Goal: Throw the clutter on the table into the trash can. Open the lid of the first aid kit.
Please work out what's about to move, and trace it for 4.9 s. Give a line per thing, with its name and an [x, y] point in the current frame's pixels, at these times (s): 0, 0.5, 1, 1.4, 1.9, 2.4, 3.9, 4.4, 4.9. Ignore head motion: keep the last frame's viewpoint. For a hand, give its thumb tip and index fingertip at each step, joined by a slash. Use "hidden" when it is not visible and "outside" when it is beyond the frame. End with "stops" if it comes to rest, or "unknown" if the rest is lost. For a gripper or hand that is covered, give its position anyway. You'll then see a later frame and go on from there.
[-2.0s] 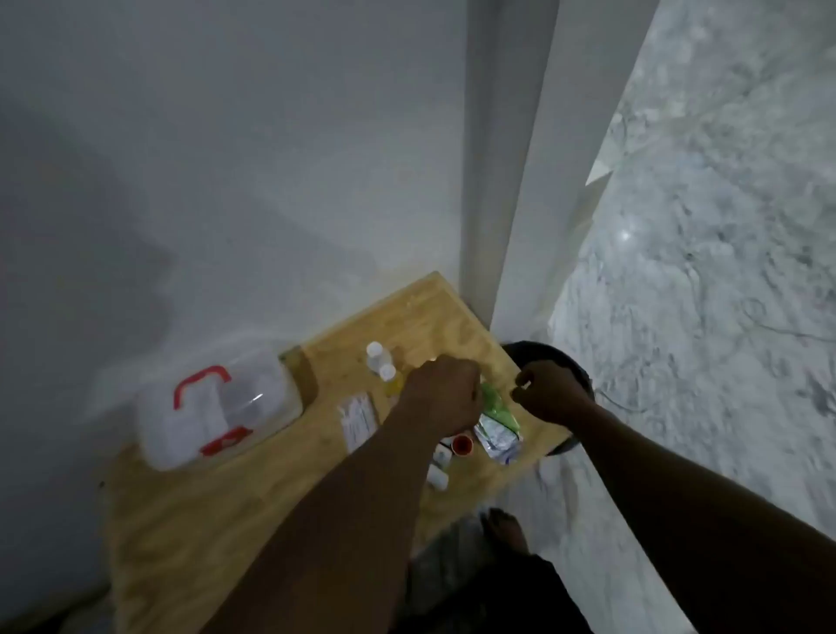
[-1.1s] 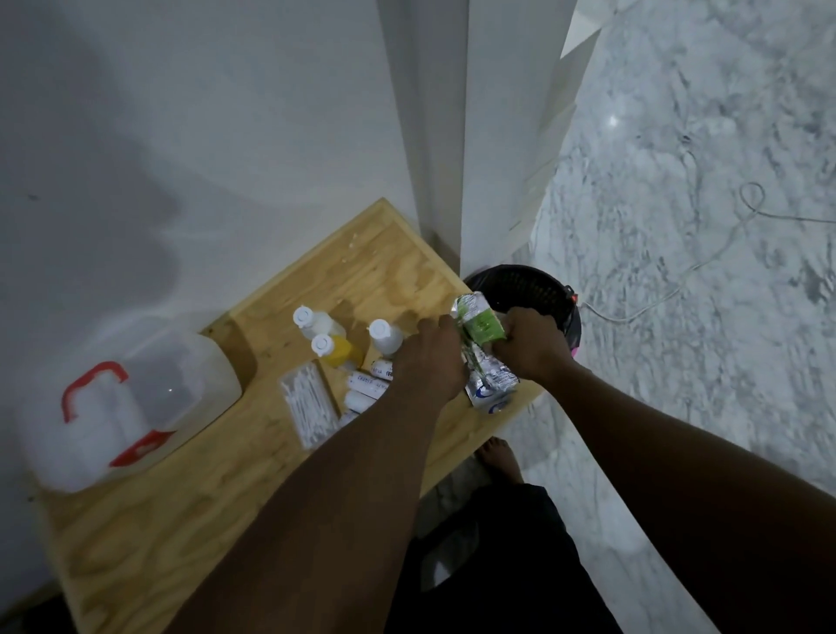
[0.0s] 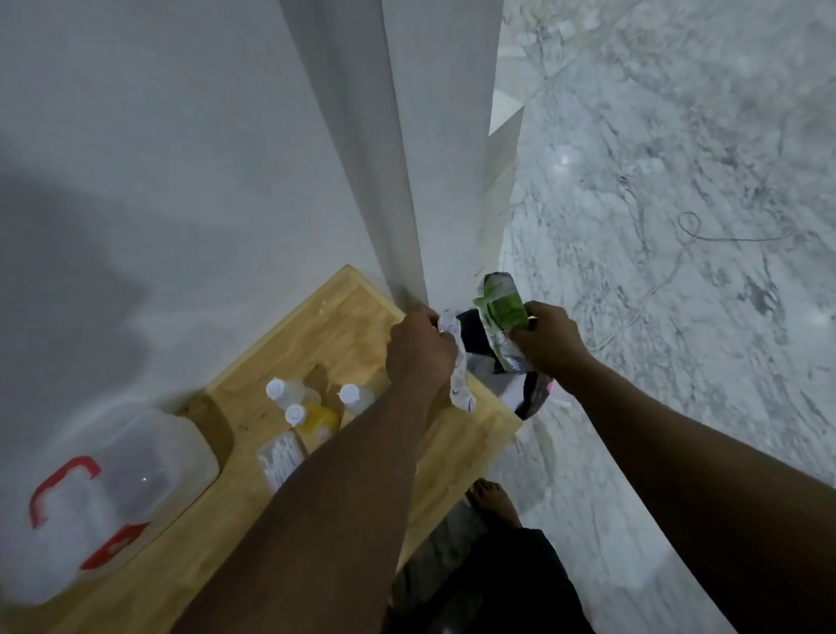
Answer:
green and silver foil wrapper: [503, 320] [538, 319] hidden hidden hidden hidden hidden hidden hidden
silver foil wrapper: [456, 362] [496, 338] [494, 362] [495, 347] hidden hidden hidden hidden hidden
white first aid box: [107, 512] [107, 512] [107, 512] [107, 512] [107, 512] [107, 512] outside outside outside
clear lid with red handle and latch: [89, 494] [89, 494] [89, 494] [89, 494] [89, 494] [104, 479] outside outside [81, 569]
left hand: [441, 330]/[440, 323] [494, 322]/[488, 320] [493, 352]/[490, 348] [496, 307]/[479, 303] [115, 355]/[105, 344] [46, 538]/[17, 520] outside outside [12, 603]/[23, 592]
right hand: [513, 328]/[510, 331] [539, 330]/[548, 340] [519, 359]/[518, 358] [510, 307]/[506, 303] [136, 312]/[137, 309] [108, 490]/[127, 437] outside/[180, 535] outside/[21, 520] [85, 500]/[138, 467]

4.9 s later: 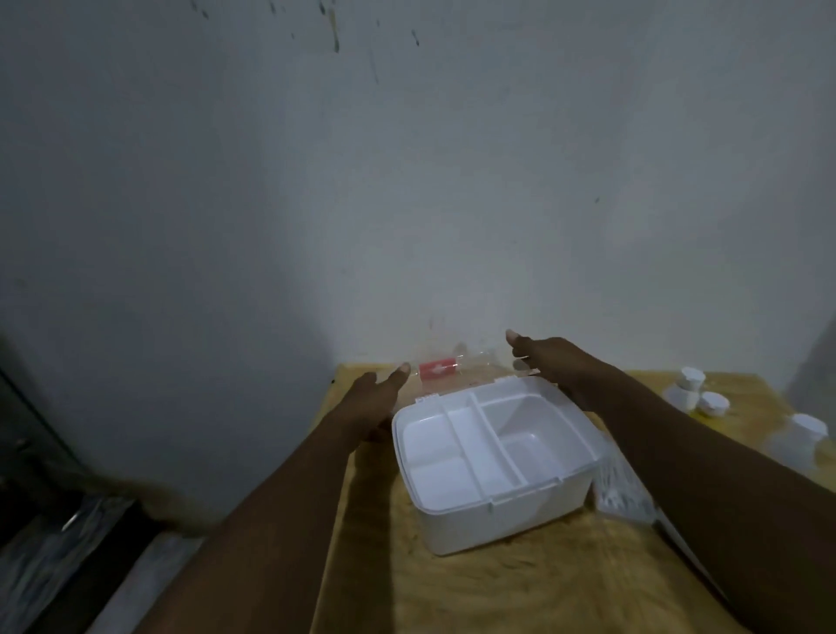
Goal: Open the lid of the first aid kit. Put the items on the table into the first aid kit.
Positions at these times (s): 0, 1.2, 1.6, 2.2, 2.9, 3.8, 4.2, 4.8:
clear lid with red handle and latch: [455, 373] [566, 460] stops
clear packet of cotton swabs: [622, 488] [596, 395] [509, 419] [497, 439] hidden hidden hidden hidden
short white gauze roll: [770, 509] [770, 509] [770, 509] [770, 509] [770, 509] [770, 509] [755, 463] [729, 387]
left hand: [406, 357]/[379, 374] [380, 407]/[374, 412] [378, 408]/[379, 413] [378, 406]/[379, 407] [385, 404]/[392, 409] [418, 396]/[426, 417] [442, 400]/[450, 415] [442, 398]/[450, 412]
right hand: [506, 331]/[513, 358] [583, 384]/[611, 365] [492, 422]/[523, 397] [491, 404]/[503, 416] [475, 400]/[469, 433] [611, 405]/[613, 416] [760, 494]/[756, 474] [745, 393]/[766, 396]

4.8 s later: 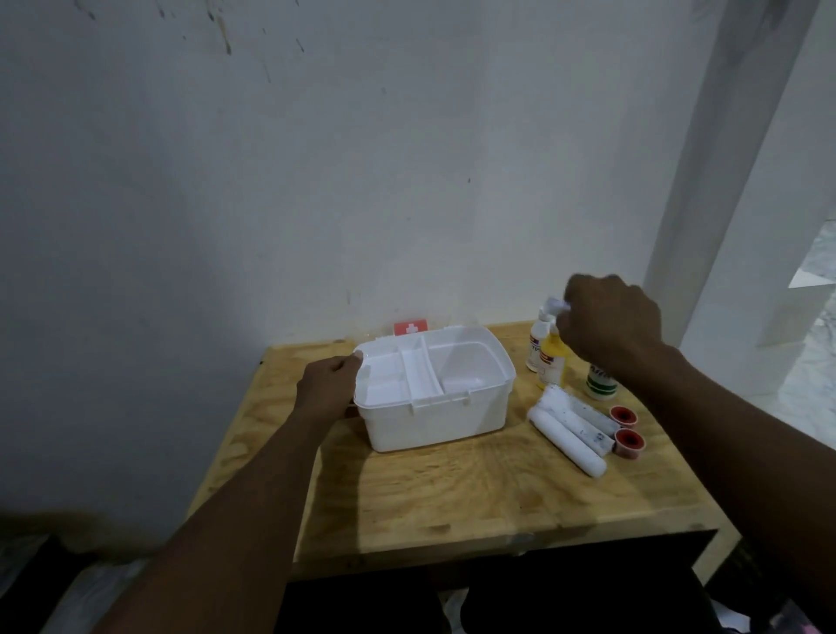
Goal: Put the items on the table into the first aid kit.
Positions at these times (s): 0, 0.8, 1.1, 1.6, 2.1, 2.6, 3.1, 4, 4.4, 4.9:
short white gauze roll: [559, 307] [385, 392] [397, 388] stops
long white bandage roll: [567, 441] [567, 441] [567, 441] [567, 441] [568, 400] [428, 364] [427, 377] [432, 368] stops
yellow bottle with white cap: [553, 356] [553, 356] [553, 356] [553, 356] [553, 356] [553, 356] [553, 356] [541, 341] [458, 302] [454, 356]
left hand: [356, 351]/[366, 363] [359, 347]/[369, 369] [362, 346]/[372, 362] [370, 354]/[377, 365] [369, 352]/[377, 368] [369, 350]/[377, 372] stops
right hand: [565, 307]/[579, 308] [403, 381]/[376, 378] [420, 367]/[400, 350] [543, 359]/[548, 368] [541, 383]/[563, 375] [417, 351]/[427, 332] [430, 356]/[435, 355] [537, 305]/[556, 292] [459, 270]/[473, 250] [452, 337]/[446, 323]

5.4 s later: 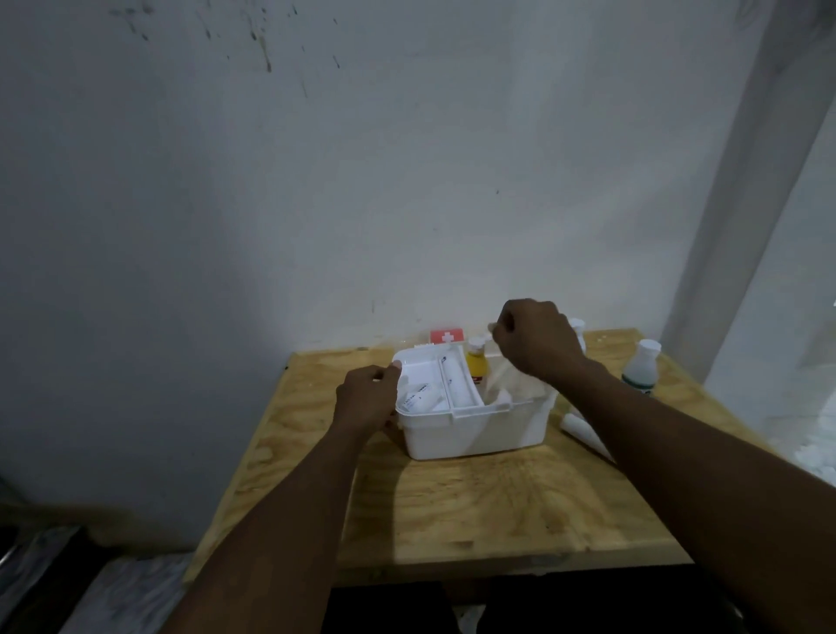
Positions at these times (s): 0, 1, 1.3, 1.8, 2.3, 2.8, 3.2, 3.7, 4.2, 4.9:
red and white tape roll: hidden [672, 467] [675, 455] [574, 341] [402, 329] [409, 369] stops
red and white tape roll: hidden [663, 437] [679, 437] [638, 316] [466, 311] [422, 348] [425, 357] stops
left hand: [396, 360]/[400, 380] [679, 475]/[660, 451] [687, 461]/[672, 446] [585, 341]/[574, 331] [412, 324]/[404, 323] [413, 367]/[409, 363] stops
right hand: [491, 323]/[504, 336] [671, 446]/[661, 441] [675, 439]/[676, 434] [625, 322]/[634, 316] [456, 317]/[468, 313] [415, 350]/[421, 343] [419, 353]/[422, 344] [418, 356]/[417, 352] [426, 351]/[421, 350] [425, 352]/[425, 349]

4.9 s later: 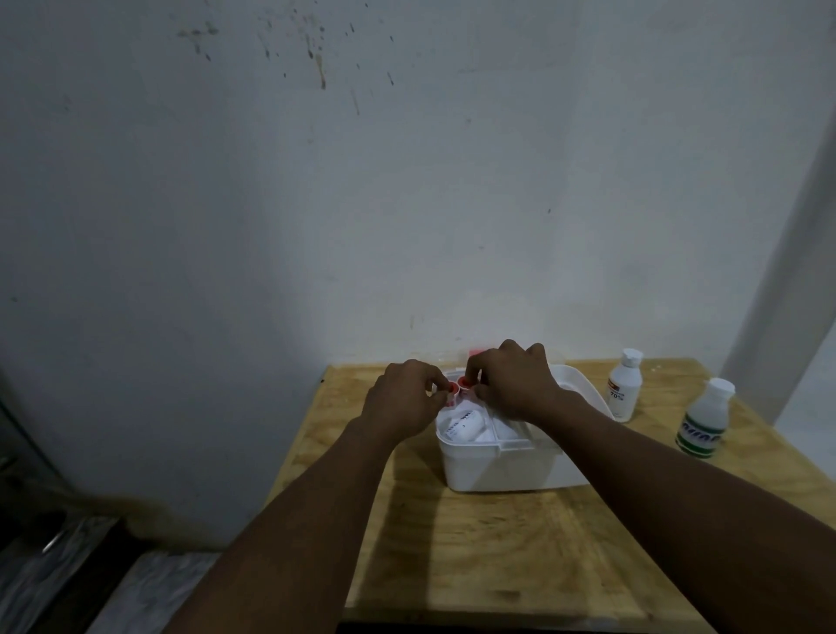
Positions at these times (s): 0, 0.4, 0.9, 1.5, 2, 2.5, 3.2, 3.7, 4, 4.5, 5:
long white bandage roll: [690, 501] [690, 501] [690, 501] [724, 523] [674, 359] [555, 415] [546, 432] [551, 432] [552, 430] [544, 428] [540, 429]
long white bandage roll: [690, 480] [690, 480] [690, 480] [728, 496] [745, 344] [572, 408] [566, 431] stops
left hand: [451, 393]/[451, 385] [469, 374]/[457, 358] [636, 409]/[631, 392] [701, 518]/[700, 492] [663, 351]/[647, 328] [550, 408]/[546, 388] [549, 440]/[540, 426] [551, 447]/[539, 420] [567, 433]/[543, 422] [556, 432]/[536, 415] [550, 404]/[539, 406]
right hand: [468, 377]/[468, 373] [522, 337]/[521, 332] [683, 399]/[680, 398] [709, 500]/[728, 504] [750, 321]/[749, 317] [566, 385]/[562, 373] [568, 428]/[560, 419] [561, 426]/[557, 409] [567, 424]/[559, 419] [576, 415]/[551, 399] [576, 400]/[556, 392]

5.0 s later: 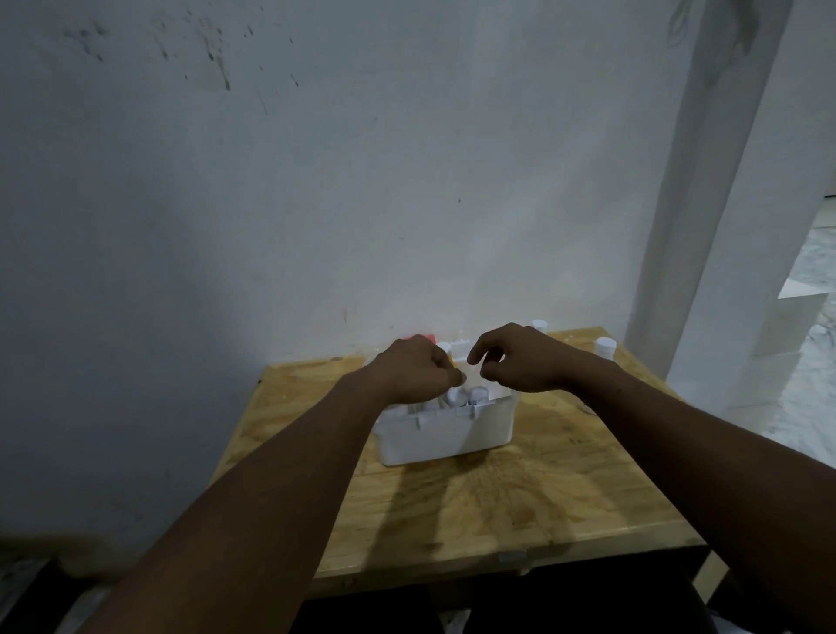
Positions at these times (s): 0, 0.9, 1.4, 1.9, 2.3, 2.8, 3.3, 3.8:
small white bottle with red-marked label: [539, 332] [539, 332] [551, 338] [545, 294] [465, 272] [447, 328] [457, 367] [460, 380]
white bottle with green label: [602, 357] [602, 357] [607, 358] [605, 316] [527, 258] [479, 320] [487, 366] [495, 382]
left hand: [462, 373]/[456, 377] [556, 346]/[560, 312] [543, 345]/[549, 326] [541, 284]/[535, 272] [470, 244]/[462, 233] [457, 305]/[450, 294] [469, 363]/[462, 346] [468, 379]/[466, 364]
right hand: [484, 367]/[468, 362] [588, 359]/[588, 339] [592, 365]/[591, 353] [590, 322]/[589, 305] [515, 257]/[518, 232] [471, 324]/[477, 301] [482, 373]/[487, 356] [490, 386]/[485, 376]

